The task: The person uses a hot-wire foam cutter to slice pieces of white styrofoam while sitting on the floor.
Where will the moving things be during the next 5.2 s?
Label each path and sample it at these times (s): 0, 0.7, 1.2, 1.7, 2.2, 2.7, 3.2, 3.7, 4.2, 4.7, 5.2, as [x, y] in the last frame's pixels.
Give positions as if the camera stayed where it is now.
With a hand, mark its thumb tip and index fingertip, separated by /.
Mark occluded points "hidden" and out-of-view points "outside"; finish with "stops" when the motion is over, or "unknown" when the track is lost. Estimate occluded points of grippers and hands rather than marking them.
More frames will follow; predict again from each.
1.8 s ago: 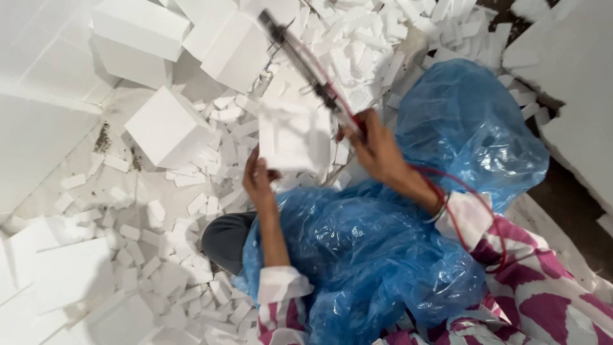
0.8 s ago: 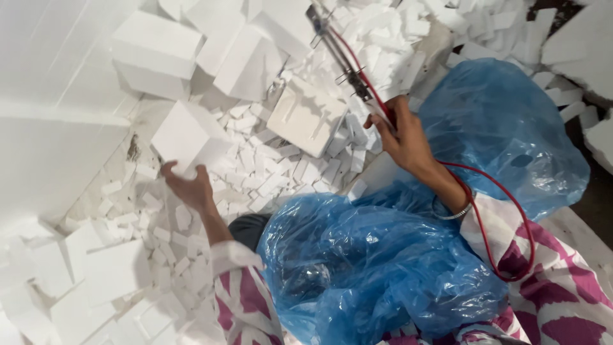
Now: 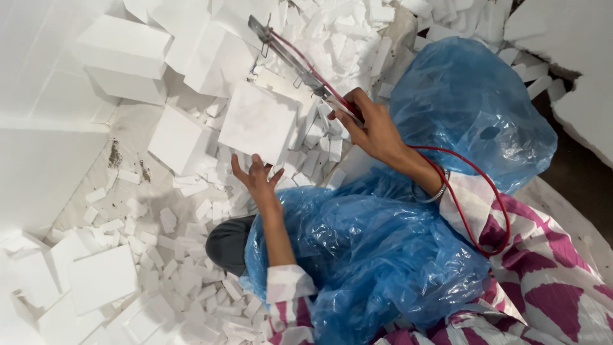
hot-wire foam cutter with red cord: [314, 84] [305, 97] [301, 101] [303, 101] [297, 115] [289, 128] [290, 132] [341, 55] [346, 55] [350, 47] [345, 49]
white styrofoam block: [259, 122] [252, 123] [249, 124] [251, 120] [253, 122] [254, 116] [262, 111] [267, 116] [283, 116] [298, 106] [282, 118]
left hand: [254, 160]/[232, 158] [274, 144]/[237, 134] [275, 144]/[239, 136] [275, 146]/[244, 133] [277, 144]/[247, 132] [278, 144]/[248, 133] [281, 142]/[251, 132] [259, 145]/[244, 135] [251, 113]/[250, 106] [279, 146]/[270, 139] [268, 166]/[244, 164]
right hand: [338, 114]/[346, 108] [337, 128]/[339, 114] [335, 130]/[336, 116] [337, 129]/[336, 116] [328, 143]/[329, 132] [320, 156]/[323, 145] [322, 157]/[324, 146] [357, 92]/[367, 91] [360, 87]/[371, 85] stops

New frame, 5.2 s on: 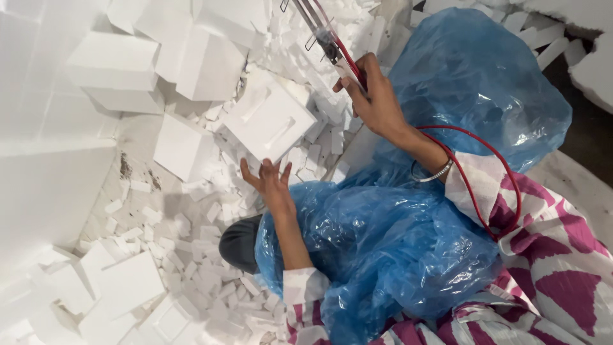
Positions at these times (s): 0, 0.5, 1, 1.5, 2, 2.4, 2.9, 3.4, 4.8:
hot-wire foam cutter with red cord: [328, 45] [327, 47] [322, 59] [285, 100] [286, 101] [290, 104] [282, 119] [275, 131] [330, 59]
white styrofoam block: [269, 121] [249, 109] [261, 106] [253, 110] [255, 114] [258, 112] [260, 108] [264, 104] hidden
white styrofoam block: [184, 149] [184, 149] [184, 149] [184, 149] [184, 149] [184, 149] [184, 149] [184, 149] [163, 142]
left hand: [266, 166]/[244, 165] [235, 150]/[218, 144] [247, 141]/[226, 135] [259, 140]/[234, 132] [262, 140]/[239, 132] [265, 141]/[243, 130] [266, 139]/[244, 128] [267, 138]/[246, 128] [172, 169]/[179, 173]
right hand: [345, 78]/[356, 76] [343, 77]/[354, 75] [341, 90]/[353, 86] [320, 129]/[320, 115] [325, 128]/[323, 115] [324, 132]/[322, 118] [313, 144]/[314, 133] [309, 154]/[308, 143] [350, 94]/[365, 86]

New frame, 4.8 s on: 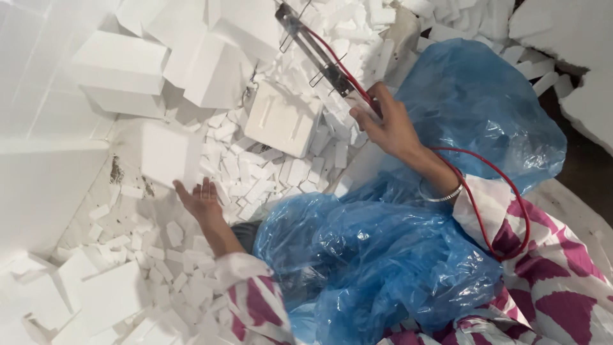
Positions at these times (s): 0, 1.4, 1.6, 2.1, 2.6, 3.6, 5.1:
hot-wire foam cutter with red cord: [335, 79] [296, 111] [293, 114] [289, 115] [295, 114] [277, 143] [317, 75]
white styrofoam block: [170, 155] [255, 130] [257, 131] [258, 132] [258, 129] [265, 117] [312, 162]
left hand: [177, 182]/[183, 186] [270, 155]/[245, 151] [273, 153]/[246, 149] [276, 155]/[247, 152] [275, 155]/[246, 149] [275, 154]/[248, 147] [284, 158]/[267, 140]
right hand: [353, 110]/[367, 103] [327, 138]/[330, 125] [324, 139]/[326, 127] [324, 138]/[324, 127] [323, 136]/[327, 124] [308, 164]/[313, 156] [320, 121]/[339, 97]

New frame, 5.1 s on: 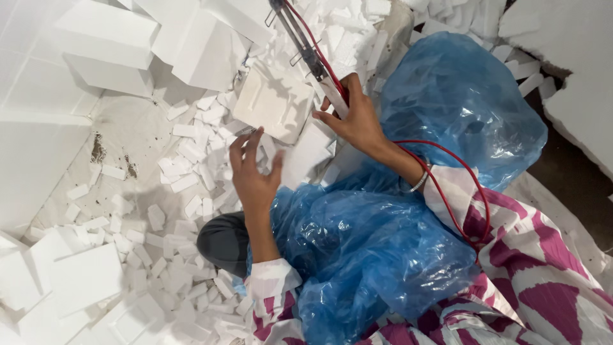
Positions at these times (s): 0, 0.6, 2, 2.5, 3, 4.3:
hot-wire foam cutter with red cord: [315, 65] [344, 43] [302, 71] [294, 70] [293, 70] [311, 59]
white styrofoam block: [305, 155] [287, 154] [259, 121] stops
left hand: [276, 150]/[259, 130] [294, 192]/[261, 166] [261, 133]/[222, 116] [198, 138]/[190, 131] [249, 135]/[238, 139] [238, 151]/[226, 143]
right hand: [315, 114]/[336, 89] [340, 88]/[362, 77] [298, 122]/[322, 97] [297, 123]/[318, 101] [294, 124]/[315, 101] [307, 102]/[330, 83]

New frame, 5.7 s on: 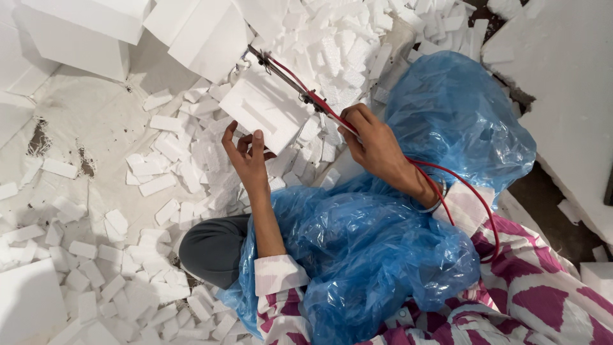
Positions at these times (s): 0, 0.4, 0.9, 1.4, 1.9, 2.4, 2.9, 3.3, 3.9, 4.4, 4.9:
hot-wire foam cutter with red cord: [310, 97] [307, 101] [295, 117] [286, 132] [293, 116] [346, 67] [347, 66] [339, 68] [306, 101] stops
white styrofoam block: [264, 109] [265, 107] [268, 102] [272, 100] [262, 109] hidden hidden hidden hidden hidden hidden
white styrofoam block: [209, 40] [209, 40] [209, 40] [209, 40] [209, 40] [209, 40] [211, 72] [228, 116] [258, 112] [260, 114] [263, 111]
left hand: [259, 131]/[235, 122] [259, 130]/[235, 121] [260, 131]/[236, 121] [263, 130]/[239, 121] [257, 144]/[231, 131] [77, 272]/[54, 272] [224, 113]/[197, 104] [235, 158]/[235, 158] [270, 142]/[266, 156] [273, 144]/[267, 158] [275, 144]/[241, 132]
right hand: [341, 130]/[343, 120] [336, 134]/[338, 124] [322, 150]/[325, 139] [316, 161]/[319, 151] [327, 152]/[329, 141] [361, 106]/[367, 108] [361, 99]/[368, 100] [356, 103]/[359, 99] [338, 134]/[340, 121] stops

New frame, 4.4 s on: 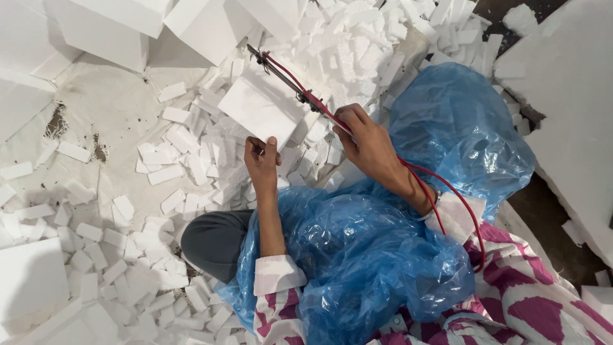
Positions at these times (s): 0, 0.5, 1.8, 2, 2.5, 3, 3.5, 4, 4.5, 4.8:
hot-wire foam cutter with red cord: [306, 97] [307, 97] [286, 124] [286, 125] [358, 54] [367, 50] [369, 53] [365, 54] [317, 95] [315, 99]
white styrofoam block: [262, 107] [266, 104] [276, 91] [276, 93] [291, 138] [303, 152] [277, 115] [270, 108] stops
left hand: [273, 137]/[266, 151] [275, 137]/[242, 123] [276, 132]/[243, 120] [275, 134]/[244, 123] [245, 136]/[232, 124] [293, 183]/[278, 159] [262, 149]/[247, 130] [262, 141]/[253, 130] [271, 137]/[234, 120] [273, 138]/[236, 119]
right hand: [336, 129]/[338, 120] [334, 130]/[337, 117] [314, 156]/[317, 144] [315, 155]/[318, 146] [369, 93]/[376, 83] [377, 88]/[382, 81] [379, 89]/[386, 82] [377, 89]/[384, 83] [346, 131]/[350, 121] [344, 133]/[349, 124]

